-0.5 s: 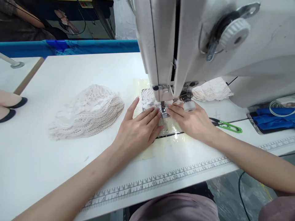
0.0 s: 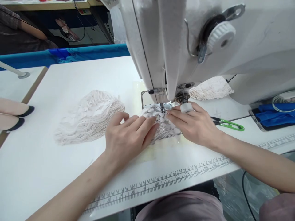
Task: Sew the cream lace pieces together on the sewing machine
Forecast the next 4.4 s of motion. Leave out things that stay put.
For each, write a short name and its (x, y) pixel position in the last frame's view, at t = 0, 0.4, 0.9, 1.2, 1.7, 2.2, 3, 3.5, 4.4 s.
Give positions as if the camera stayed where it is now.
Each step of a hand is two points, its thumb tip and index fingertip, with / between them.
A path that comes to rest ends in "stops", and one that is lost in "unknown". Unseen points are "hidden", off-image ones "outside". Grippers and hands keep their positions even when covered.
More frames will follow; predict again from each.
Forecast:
cream lace piece: (161, 123) (166, 130) (170, 128) (170, 128) (169, 126) (166, 118) (167, 120) (165, 118) (160, 111)
left hand: (156, 125)/(156, 119) (159, 129)/(166, 120) (167, 133)/(169, 122) (168, 134)/(168, 122) (169, 136)/(169, 120) (161, 133)/(167, 124) (160, 133)/(167, 123) (158, 129)/(165, 120) (163, 131)/(166, 121)
right hand: (179, 117)/(167, 117) (175, 123)/(169, 120) (173, 118)/(169, 113) (173, 119)/(169, 112) (175, 121)/(168, 118) (175, 126)/(168, 123) (175, 125)/(169, 126) (174, 123)/(168, 124) (175, 122)/(168, 120)

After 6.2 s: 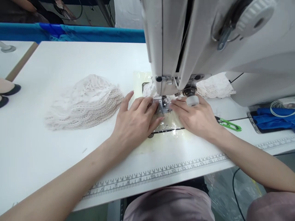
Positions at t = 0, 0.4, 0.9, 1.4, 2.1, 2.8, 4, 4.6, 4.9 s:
cream lace piece: (156, 94) (154, 143) (154, 138) (154, 136) (158, 136) (160, 131) (160, 140) (160, 137) (163, 130)
left hand: (163, 118)/(163, 104) (158, 126)/(158, 118) (156, 112)/(151, 122) (154, 112)/(149, 120) (164, 127)/(162, 124) (156, 125)/(152, 135) (159, 134)/(170, 131) (166, 131)/(163, 135) (165, 126)/(166, 116)
right hand: (182, 109)/(172, 108) (181, 111)/(175, 110) (169, 132)/(171, 133) (168, 122)/(171, 126) (171, 126)/(169, 118) (172, 126)/(169, 123) (174, 142)/(170, 149) (169, 128)/(167, 131) (169, 116)/(167, 119)

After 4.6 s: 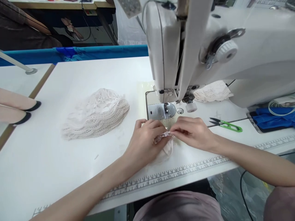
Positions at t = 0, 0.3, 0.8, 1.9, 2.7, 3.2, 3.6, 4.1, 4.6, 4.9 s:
cream lace piece: (165, 141) (166, 134) (160, 126) (158, 121) (157, 113) (158, 112) (159, 111) (162, 116) (163, 113) (159, 112)
left hand: (169, 135)/(167, 139) (168, 130)/(168, 121) (172, 138)/(174, 129) (166, 130)/(171, 120) (166, 126)/(172, 118) (166, 123)/(171, 116) (170, 133)/(167, 126) (151, 116)/(162, 116) (162, 118)/(166, 118) (166, 127)/(167, 124)
right hand: (172, 132)/(171, 135) (172, 120)/(169, 123) (177, 120)/(167, 116) (181, 121)/(174, 118) (181, 117)/(176, 117) (181, 115)/(176, 115) (178, 118)/(168, 118) (172, 114)/(169, 115) (173, 112)/(170, 114) (176, 118)/(172, 121)

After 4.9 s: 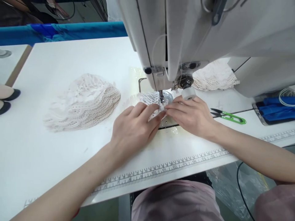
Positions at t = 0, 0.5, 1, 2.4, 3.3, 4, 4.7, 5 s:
cream lace piece: (152, 101) (148, 100) (145, 100) (145, 96) (148, 95) (167, 107) stops
left hand: (160, 119)/(163, 115) (159, 119)/(166, 113) (159, 117)/(167, 111) (160, 115)/(165, 108) (156, 113)/(160, 105) (145, 109)/(160, 105) (151, 115)/(165, 112) (150, 116)/(165, 112)
right hand: (172, 109)/(168, 112) (174, 109)/(169, 113) (177, 106)/(167, 107) (177, 105)/(167, 104) (173, 111)/(163, 111) (165, 122)/(164, 117) (173, 109)/(168, 103) (173, 109)/(168, 102)

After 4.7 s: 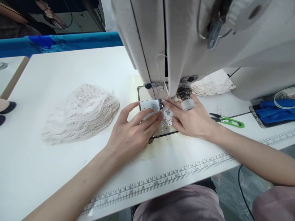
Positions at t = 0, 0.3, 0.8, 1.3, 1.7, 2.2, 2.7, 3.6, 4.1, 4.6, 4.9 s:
cream lace piece: (168, 115) (168, 114) (169, 115) (171, 109) (170, 109) (170, 107) (169, 106) (169, 104) (168, 101) (169, 101) (171, 124)
left hand: (152, 123)/(165, 119) (151, 124)/(165, 119) (152, 125)/(167, 120) (156, 129)/(167, 125) (156, 130)/(167, 127) (154, 126)/(168, 122) (154, 124)/(165, 118) (151, 121)/(162, 112) (152, 116)/(161, 108) (151, 117)/(158, 108) (159, 128)/(164, 122)
right hand: (173, 116)/(168, 109) (173, 115)/(167, 109) (174, 116)/(166, 107) (177, 119)/(168, 120) (178, 120)/(169, 123) (177, 118)/(168, 119) (178, 117)/(167, 115) (177, 117)/(166, 115) (177, 113)/(166, 110) (176, 113)/(166, 108) (173, 137)/(166, 129)

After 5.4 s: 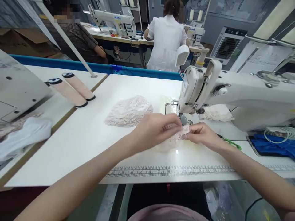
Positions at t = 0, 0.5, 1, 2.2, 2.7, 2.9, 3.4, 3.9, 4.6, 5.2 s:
cream lace piece: (174, 138) (162, 178) (123, 109) (134, 109) stops
cream lace piece: hidden hidden hidden hidden (212, 108) (210, 108) (180, 140) (180, 147) (181, 143) (181, 144)
left hand: (180, 130)/(178, 134) (151, 171)/(159, 148) (113, 95)/(117, 101) (128, 97)/(126, 93) unknown
right hand: (182, 138)/(183, 141) (166, 173)/(154, 183) (140, 111)/(129, 99) (185, 137)/(172, 127) (221, 116)/(218, 115) (215, 112)/(214, 113) (177, 158)/(178, 161) (184, 133)/(183, 134) (185, 132)/(182, 130) (185, 134)/(181, 131)

